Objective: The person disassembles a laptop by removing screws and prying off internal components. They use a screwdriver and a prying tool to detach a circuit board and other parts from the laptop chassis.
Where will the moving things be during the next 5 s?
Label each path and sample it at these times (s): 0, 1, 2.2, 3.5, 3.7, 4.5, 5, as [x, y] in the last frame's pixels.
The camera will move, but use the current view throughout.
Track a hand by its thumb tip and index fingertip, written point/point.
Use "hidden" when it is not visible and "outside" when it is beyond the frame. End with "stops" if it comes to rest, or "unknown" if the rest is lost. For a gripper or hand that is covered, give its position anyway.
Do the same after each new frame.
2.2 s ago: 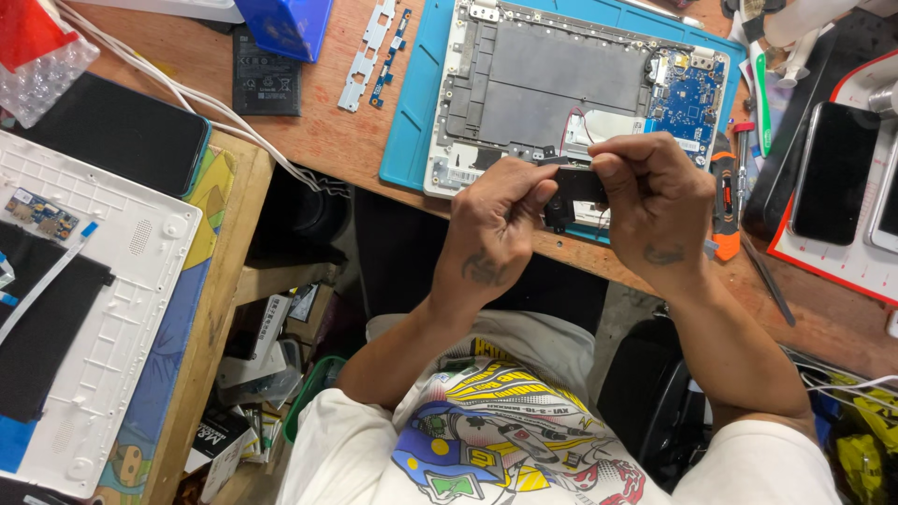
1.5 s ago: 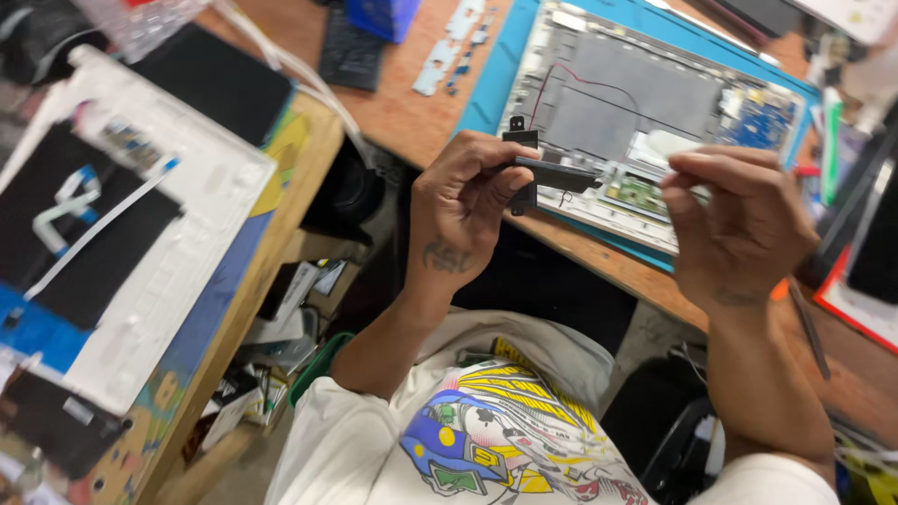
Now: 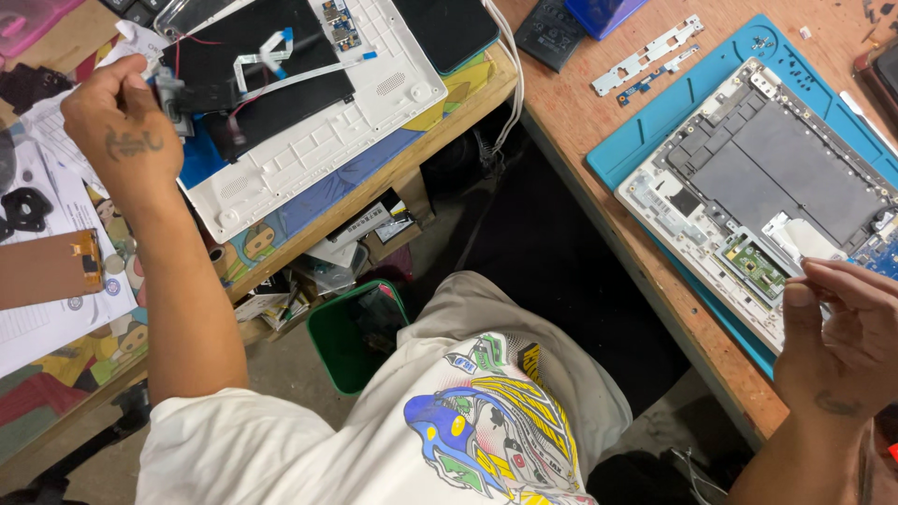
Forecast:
red-capped precision screwdriver: [869, 363] [869, 363] [869, 363] outside outside outside outside
left hand: [131, 90]/[139, 67] [796, 481]/[872, 401] [838, 263]/[849, 245] outside/[848, 21] [844, 5]/[815, 38] [738, 230]/[746, 215] [741, 224]/[742, 217]
right hand: [798, 294]/[816, 286] [775, 409]/[769, 368] outside outside outside outside outside

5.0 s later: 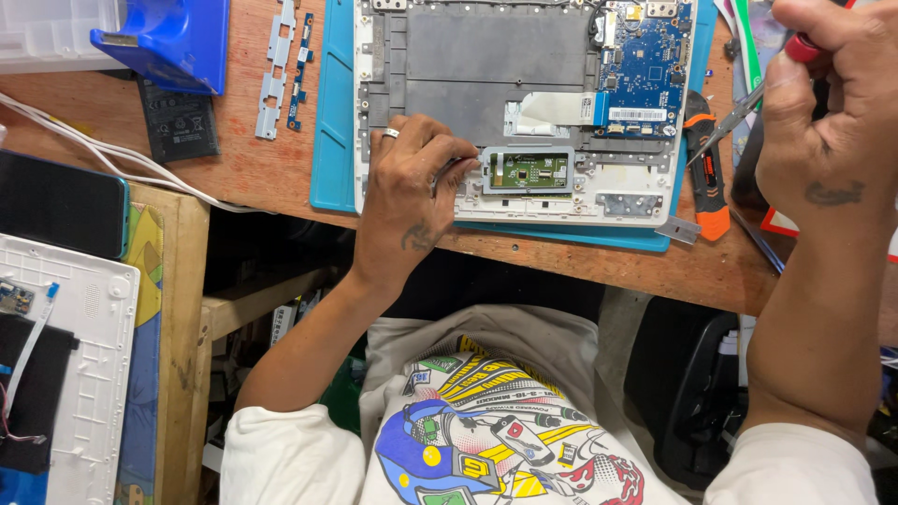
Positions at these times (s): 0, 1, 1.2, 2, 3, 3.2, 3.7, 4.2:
rectangular metal touchpad bracket: [528, 170] [249, 68] [254, 66] [258, 78] stops
orange and black utility knife: [706, 171] [706, 171] [706, 171] [706, 171] [706, 171] [706, 171] [709, 167] [753, 178]
left hand: [476, 162]/[471, 156] [213, 107]/[213, 106] [220, 103]/[221, 106] [343, 146]/[340, 138] [476, 175]/[479, 161] [474, 173]/[476, 162] [470, 175]/[467, 164] [467, 176]/[466, 166]
right hand: [804, 86]/[791, 53] [777, 54]/[762, 18] [777, 52]/[768, 21] [819, 70]/[811, 27] [792, 87]/[786, 72] [768, 100]/[771, 71] [694, 201]/[730, 147] [743, 184]/[762, 180]

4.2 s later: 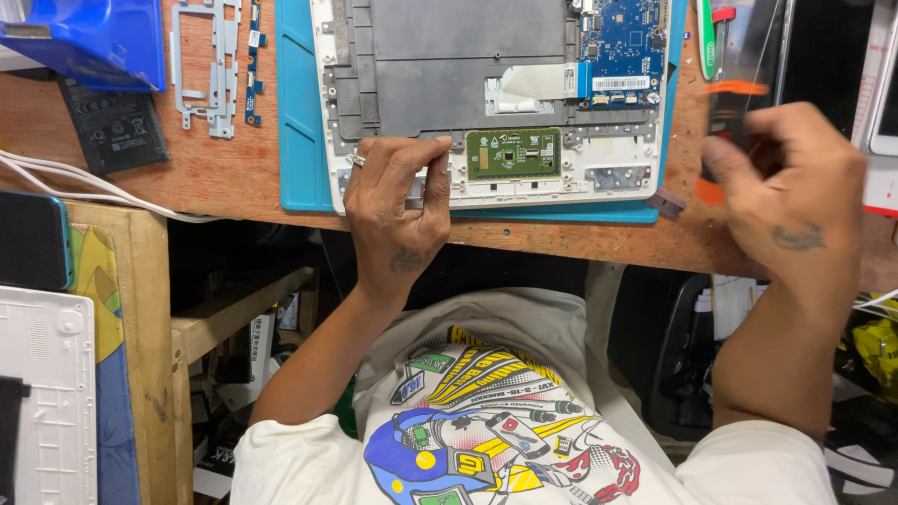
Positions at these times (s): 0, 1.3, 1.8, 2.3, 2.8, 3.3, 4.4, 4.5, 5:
orange and black utility knife: [730, 137] [686, 238] [621, 242] [605, 246] [559, 271] [551, 269] [597, 261] [635, 249] [678, 179]
right hand: [720, 144]/[737, 139] [633, 245]/[651, 219] [578, 213]/[593, 202] [570, 219]/[577, 200] [566, 233]/[551, 223] [558, 236]/[547, 225] [571, 232]/[573, 217] [594, 220]/[604, 206] [620, 174]/[643, 149]

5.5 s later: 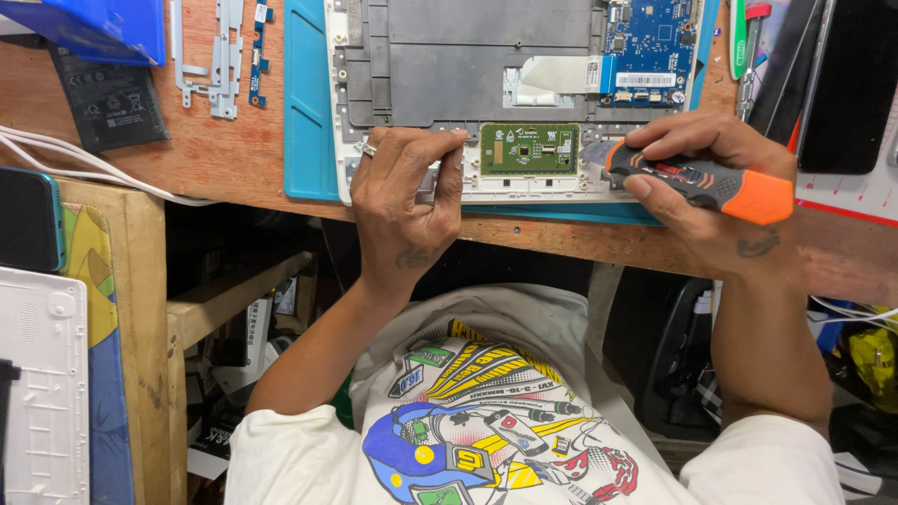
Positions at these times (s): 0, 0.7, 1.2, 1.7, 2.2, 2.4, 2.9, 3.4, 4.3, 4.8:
orange and black utility knife: [697, 180] [702, 171] [672, 226] [653, 226] [587, 269] [579, 268] [648, 246] [611, 193] [557, 257] [534, 268]
right hand: [636, 181]/[658, 155] [647, 193]/[665, 153] [613, 221]/[631, 191] [598, 219]/[615, 189] [565, 248]/[559, 224] [560, 252]/[552, 223] [588, 220]/[613, 197] [554, 202]/[574, 178] [532, 243]/[534, 218] [530, 239]/[525, 228]

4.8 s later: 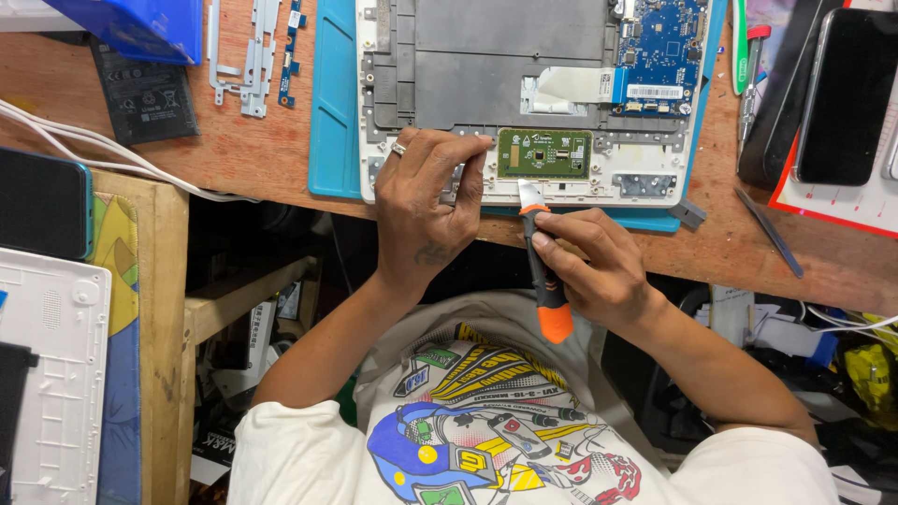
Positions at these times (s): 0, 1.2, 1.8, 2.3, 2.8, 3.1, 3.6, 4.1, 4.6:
orange and black utility knife: [544, 272] [529, 270] [577, 251] [581, 233] [533, 274] [551, 263] [534, 274] [529, 275] [587, 231]
right hand: [541, 244]/[537, 233] [523, 244]/[524, 232] [534, 228]/[549, 210] [536, 217]/[550, 199] [527, 242]/[522, 230] [532, 242]/[530, 218] [523, 244]/[522, 227] [522, 243]/[521, 230] [535, 213]/[551, 197]

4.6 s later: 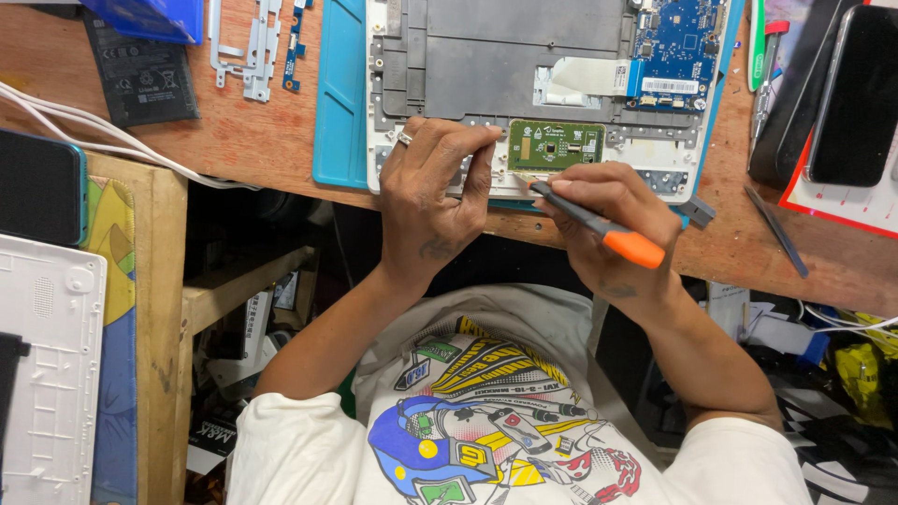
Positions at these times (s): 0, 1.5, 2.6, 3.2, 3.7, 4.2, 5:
orange and black utility knife: [596, 223] [812, 218] [817, 169] [801, 172] [802, 176] [804, 180] [839, 168]
left hand: [489, 146]/[492, 134] [473, 147]/[476, 132] [560, 197]/[553, 129] [547, 190]/[576, 149] [568, 189]/[607, 113] [569, 199]/[611, 127] [557, 185]/[582, 125]
right hand: [544, 204]/[562, 187] [745, 176]/[798, 161] [778, 180]/[805, 152] [748, 172]/[791, 145] [745, 168]/[792, 144] [742, 165]/[788, 146] [786, 157]/[823, 136]

